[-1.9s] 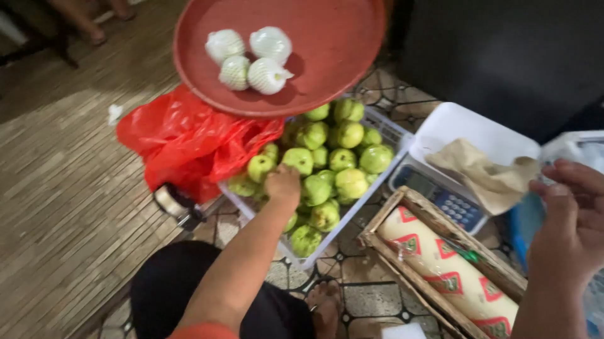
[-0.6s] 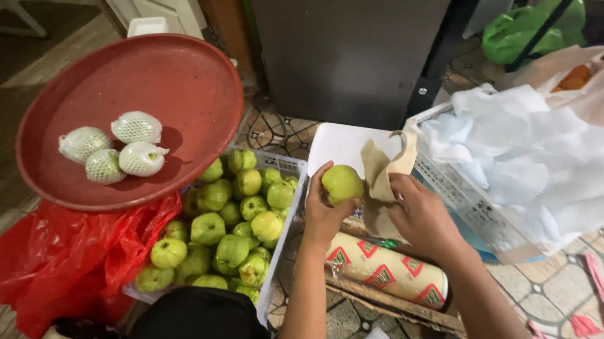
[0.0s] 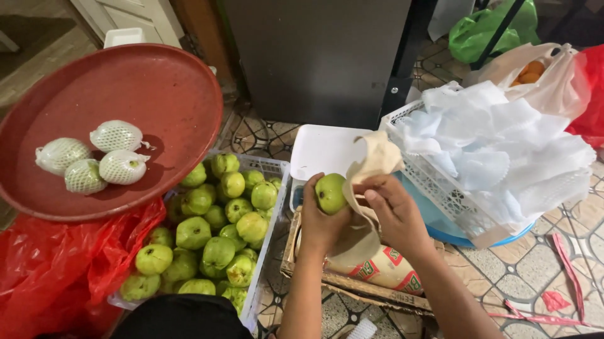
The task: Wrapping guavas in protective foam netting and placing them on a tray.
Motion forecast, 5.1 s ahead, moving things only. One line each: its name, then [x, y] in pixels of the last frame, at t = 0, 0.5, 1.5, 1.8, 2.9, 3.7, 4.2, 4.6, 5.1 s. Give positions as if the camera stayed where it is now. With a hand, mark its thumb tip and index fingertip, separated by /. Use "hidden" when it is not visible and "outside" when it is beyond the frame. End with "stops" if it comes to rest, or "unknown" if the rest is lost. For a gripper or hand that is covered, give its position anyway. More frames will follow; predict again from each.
green guava: [331, 193] [344, 193] [369, 223] [398, 219] [382, 203] [397, 222] [351, 207] [389, 221] [348, 203]
beige wiping cloth: [368, 193] [357, 209] [364, 234] [406, 224] [390, 232] [378, 211] [359, 198] [389, 207] [360, 208]
left hand: [356, 207]/[321, 175] [381, 211]/[356, 176] [380, 247]/[365, 195] [409, 253]/[393, 180] [390, 228]/[362, 187] [399, 250]/[397, 194] [369, 207]/[357, 185] [397, 235]/[388, 196] [362, 200]/[366, 185]
right hand: [369, 191]/[364, 185] [355, 200]/[353, 172] [374, 189]/[365, 205] [403, 182]/[397, 194] [404, 175]/[391, 185] [410, 170]/[398, 185] [364, 187]/[349, 185] [411, 163]/[396, 184] [366, 189]/[357, 184]

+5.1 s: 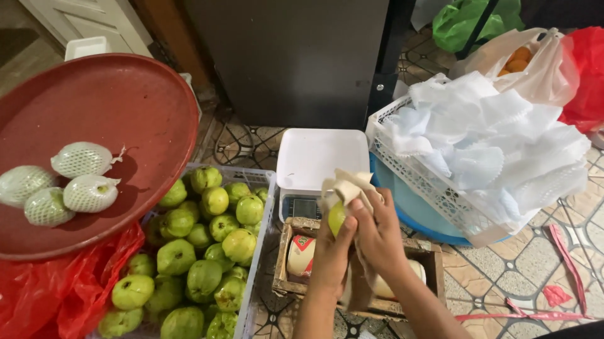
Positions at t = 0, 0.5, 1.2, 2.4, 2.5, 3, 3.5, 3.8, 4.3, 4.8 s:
green guava: [339, 218] [369, 224] [362, 220] [341, 229] [346, 233] [342, 231] [327, 213] [314, 210] [305, 210] [322, 206]
beige wiping cloth: [352, 221] [383, 235] [356, 227] [359, 241] [366, 246] [358, 243] [343, 229] [338, 213] [331, 174] [349, 171]
left hand: [353, 218]/[357, 196] [378, 239]/[357, 198] [378, 240]/[348, 202] [345, 226]/[344, 214] [347, 228]/[346, 216] [326, 224]/[331, 215] [320, 206]/[318, 200] [306, 207]/[303, 203] [282, 210]/[284, 204] [301, 202]/[301, 196]
right hand: [357, 202]/[347, 195] [402, 175]/[386, 190] [380, 186]/[371, 192] [351, 189]/[346, 209] [351, 188]/[339, 203] [348, 192]/[344, 201] [346, 202]/[339, 204] [342, 197]/[341, 210] [357, 156]/[349, 158] [394, 149]/[384, 151]

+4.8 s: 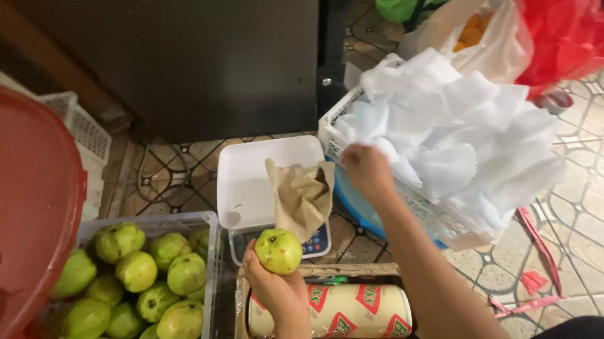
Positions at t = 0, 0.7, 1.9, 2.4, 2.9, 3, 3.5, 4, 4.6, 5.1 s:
green guava: [278, 250] [305, 252] [308, 259] [309, 261] [309, 259] [308, 261] [308, 259] [312, 264] [315, 275] [360, 319]
flat white foam net sleeve: hidden hidden hidden hidden hidden hidden [446, 86] [442, 141] stops
white foam net sleeve: hidden hidden hidden hidden hidden hidden hidden hidden [466, 176] [390, 202]
left hand: [250, 254]/[251, 242] [275, 252]/[279, 238] [279, 254]/[283, 244] [280, 255]/[284, 247] [282, 253]/[284, 246] [281, 253]/[284, 247] [281, 254]/[283, 243] [281, 257]/[283, 247] [283, 268]/[285, 256] [355, 290]/[366, 259]
right hand: [351, 159]/[341, 161] [382, 133]/[374, 124] [461, 102]/[466, 100] [451, 130]/[432, 125] [433, 133]/[442, 114] [435, 127]/[437, 119] [475, 86]/[473, 88] [475, 116]/[493, 107] [480, 156]/[478, 153] [413, 180]/[424, 182]

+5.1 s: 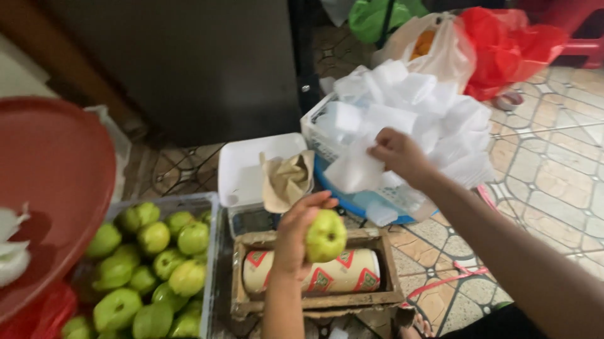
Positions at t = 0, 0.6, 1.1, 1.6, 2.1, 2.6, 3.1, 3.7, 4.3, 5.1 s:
green guava: [324, 235] [288, 263] [290, 260] [286, 266] [302, 238] [326, 227] [367, 230] [359, 205] [309, 202] [300, 203]
white foam net sleeve: [354, 168] [287, 221] [298, 224] [321, 239] [284, 195] [385, 149] hidden hidden hidden hidden
white foam net sleeve: [380, 212] [380, 212] [380, 212] [380, 212] [380, 212] [380, 212] [371, 197] [333, 183] [285, 192] [305, 225]
left hand: [318, 212]/[328, 196] [298, 231]/[295, 233] [301, 234]/[298, 236] [301, 242]/[300, 241] [301, 217]/[301, 219] [387, 154]/[383, 156] [380, 207]/[374, 213] [328, 195]/[326, 188] [293, 211]/[294, 208] [282, 216]/[272, 203]
right hand: [369, 149]/[377, 150] [302, 228]/[300, 226] [310, 230]/[310, 226] [333, 217]/[333, 215] [294, 235]/[302, 210] [340, 215]/[337, 214] [379, 221]/[371, 221] [378, 199]/[349, 189] [315, 192]/[303, 190] [321, 192]/[301, 201]

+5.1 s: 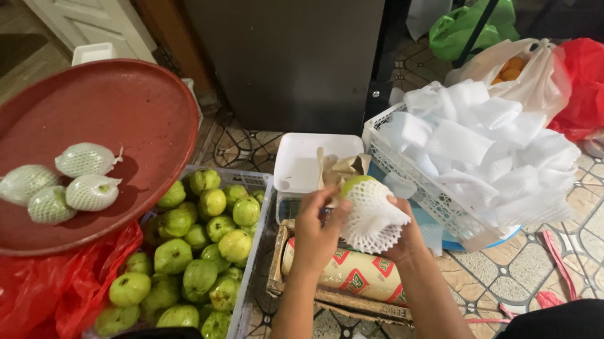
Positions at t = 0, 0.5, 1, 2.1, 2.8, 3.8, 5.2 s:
green guava: [363, 200] [346, 225] [342, 203] [356, 214] [350, 211] [343, 213] [326, 201]
white foam net sleeve: [372, 218] [346, 228] [343, 206] [330, 219] [346, 222] [349, 209] [339, 203]
left hand: [353, 205]/[342, 192] [308, 193]/[308, 196] [332, 193]/[327, 180] [300, 198]/[310, 195] [318, 198]/[319, 200] [315, 184]/[352, 191] [308, 193]/[306, 190]
right hand: [388, 194]/[363, 198] [369, 203]/[337, 209] [360, 180]/[355, 191] [364, 225]/[360, 185] [352, 226]/[358, 185] [383, 182]/[375, 183] [378, 191]/[381, 200]

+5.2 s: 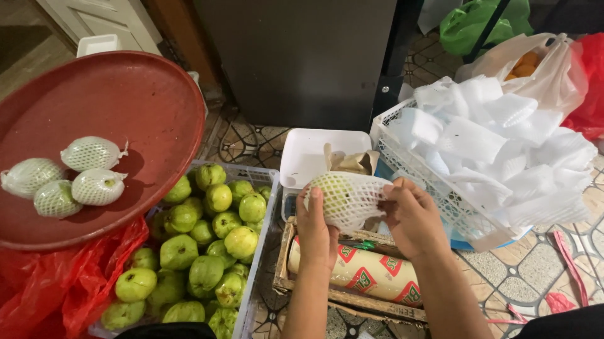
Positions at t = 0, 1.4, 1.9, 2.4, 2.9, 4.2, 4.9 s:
green guava: [332, 198] [355, 193] [362, 188] [352, 196] [336, 196] [354, 216] [343, 216]
white foam net sleeve: [346, 200] [362, 198] [364, 191] [354, 197] [345, 200] [367, 216] [352, 217]
left hand: [313, 189]/[311, 186] [355, 203]/[333, 179] [328, 195]/[330, 205] [372, 221]/[332, 181] [355, 212]/[325, 179] [359, 230]/[356, 197] [337, 212]/[343, 200]
right hand: [385, 188]/[388, 196] [371, 201]/[378, 174] [378, 191]/[380, 185] [380, 190]/[372, 190] [362, 215]/[363, 201] [389, 188]/[386, 187] [395, 208]/[385, 200]

